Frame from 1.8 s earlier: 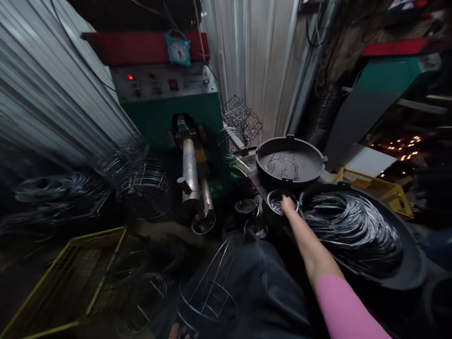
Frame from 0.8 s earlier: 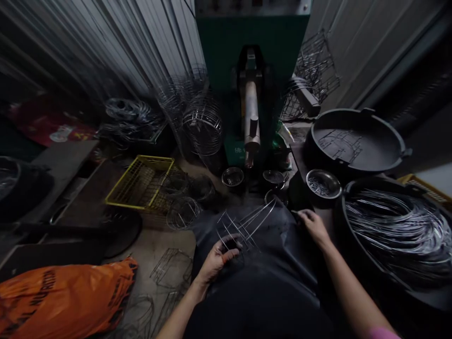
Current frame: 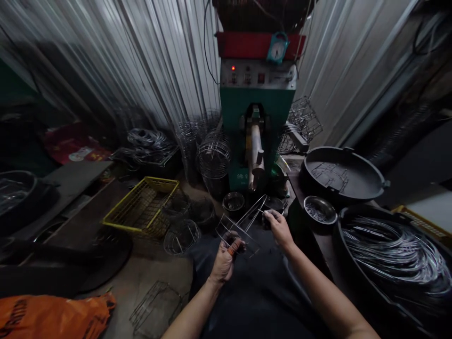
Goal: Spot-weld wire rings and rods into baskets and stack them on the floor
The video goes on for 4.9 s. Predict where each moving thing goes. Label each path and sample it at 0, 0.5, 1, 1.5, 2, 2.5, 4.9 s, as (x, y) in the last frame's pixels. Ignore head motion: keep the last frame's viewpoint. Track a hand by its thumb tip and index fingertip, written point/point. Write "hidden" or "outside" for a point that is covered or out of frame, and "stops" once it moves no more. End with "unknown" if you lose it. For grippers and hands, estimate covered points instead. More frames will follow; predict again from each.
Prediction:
wire basket with long handle: (239, 232) (241, 222) (240, 215) (239, 212) (241, 212) (237, 209) hidden
small metal wire piece: (262, 212) (258, 204) (257, 198) (256, 193) (256, 190) hidden hidden
left hand: (239, 240)/(235, 234) (242, 233)/(238, 227) (242, 224)/(239, 221) (242, 220)/(237, 217) (243, 215)/(239, 213) (244, 215)/(239, 212) unknown
right hand: (264, 211)/(264, 217) (262, 203)/(261, 211) (260, 197)/(259, 204) (259, 194)/(259, 200) (259, 191)/(260, 196) (258, 214)/(255, 213) (319, 215)/(318, 214)

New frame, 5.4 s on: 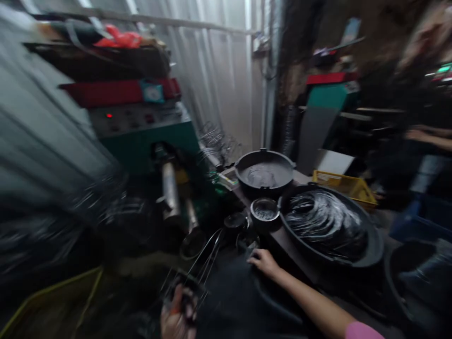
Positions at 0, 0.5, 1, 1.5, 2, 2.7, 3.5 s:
wire basket with long handle: (192, 280) (176, 300) (179, 298) (179, 283) (177, 273) (170, 272) (164, 273)
small metal wire piece: (249, 258) (223, 257) (195, 254) (193, 244) (191, 235) (188, 232) hidden
left hand: (183, 287)/(186, 294) (166, 311)/(166, 301) (168, 313)/(170, 304) (174, 295)/(176, 290) (172, 280)/(173, 280) (170, 272)/(171, 275) (160, 275)/(163, 278)
right hand: (247, 259)/(247, 260) (224, 257)/(227, 261) (195, 252)/(200, 260) (194, 242)/(197, 249) (192, 234)/(196, 241) (190, 229)/(193, 235) (197, 266)/(197, 268)

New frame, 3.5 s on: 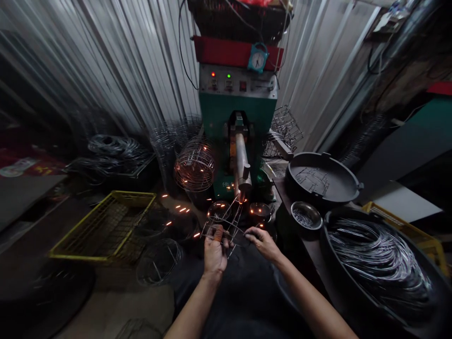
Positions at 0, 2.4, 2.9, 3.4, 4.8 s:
round wire basket frame: (159, 261) (141, 268) (139, 274) (174, 247) (276, 281)
left hand: (223, 226)/(221, 229) (169, 279)/(167, 265) (141, 265)/(144, 260) (144, 254)/(151, 245) (266, 271)/(255, 257)

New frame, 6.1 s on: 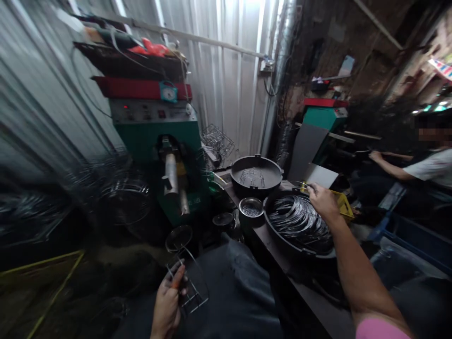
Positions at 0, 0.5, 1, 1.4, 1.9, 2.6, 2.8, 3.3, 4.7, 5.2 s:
round wire basket frame: (188, 280) (180, 262) (171, 269) (164, 280) (162, 280) (173, 237) (174, 232) (175, 227) stops
oval wire handle loop: (298, 193) (200, 239) (187, 255) (185, 264) (204, 224) (185, 219) (185, 216) (186, 214) (190, 216) (192, 215)
left hand: (188, 270)/(185, 263) (145, 253)/(174, 242) (175, 263)/(168, 249) (186, 270)/(176, 255) (169, 274)/(159, 255) (178, 236)/(169, 223) (179, 231)/(170, 219) (179, 227)/(171, 216) (174, 223)/(175, 217) (174, 222)/(176, 219)
right hand: (309, 187)/(305, 186) (220, 229)/(221, 230) (201, 244)/(200, 247) (195, 257)/(192, 259) (213, 213)/(211, 213) (195, 213)/(194, 215) (195, 210)/(194, 212) (196, 207)/(194, 209) (193, 224)/(193, 223) (208, 215)/(207, 201)

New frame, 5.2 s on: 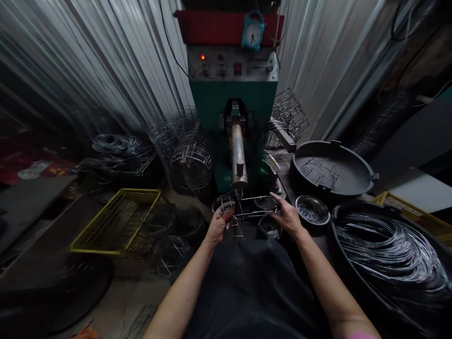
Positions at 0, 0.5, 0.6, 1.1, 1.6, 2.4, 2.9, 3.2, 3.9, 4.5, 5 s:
oval wire handle loop: (251, 205) (250, 205) (250, 205) (250, 207) (250, 201) (252, 201) (248, 199) (247, 199) (248, 198) stops
left hand: (233, 209)/(233, 203) (234, 210)/(234, 205) (234, 210)/(234, 205) (235, 216)/(234, 209) (236, 210)/(234, 204) (236, 210)/(234, 204) (232, 206)/(231, 201) (233, 204)/(232, 200) (232, 202)/(232, 198) stops
right hand: (267, 211)/(269, 194) (260, 212)/(258, 209) (258, 211)/(256, 209) (268, 199)/(268, 200) (266, 193)/(267, 194) (267, 206)/(266, 206) (255, 202)/(254, 202) (254, 200)/(253, 200) stops

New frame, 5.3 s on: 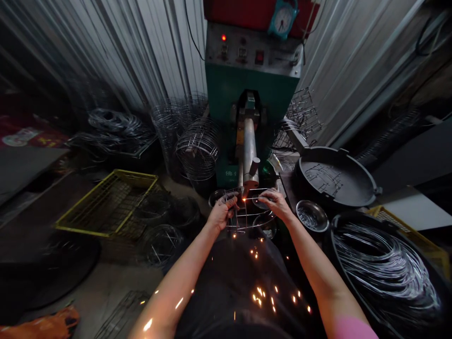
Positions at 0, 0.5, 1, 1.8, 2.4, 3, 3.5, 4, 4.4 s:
round wire basket frame: (242, 212) (239, 235) (234, 263) (238, 219) (238, 214) (241, 214) (241, 212) (242, 211) (241, 216)
oval wire handle loop: (251, 195) (257, 210) (249, 224) (253, 208) (252, 200) (254, 200) (253, 195) (254, 193) (259, 198)
left hand: (238, 199)/(237, 195) (229, 218)/(229, 216) (206, 243)/(211, 244) (236, 216)/(237, 207) (240, 210)/(240, 202) (241, 210)/(240, 202) (237, 204)/(237, 198) (238, 200)/(237, 196) (232, 207)/(232, 201)
right hand: (258, 198)/(258, 200) (280, 232)/(277, 233) (286, 251)/(276, 250) (268, 201)/(270, 204) (267, 191)/(269, 194) (266, 197)/(266, 190) (261, 197)/(262, 198) (260, 195)/(263, 197) (280, 206)/(280, 194)

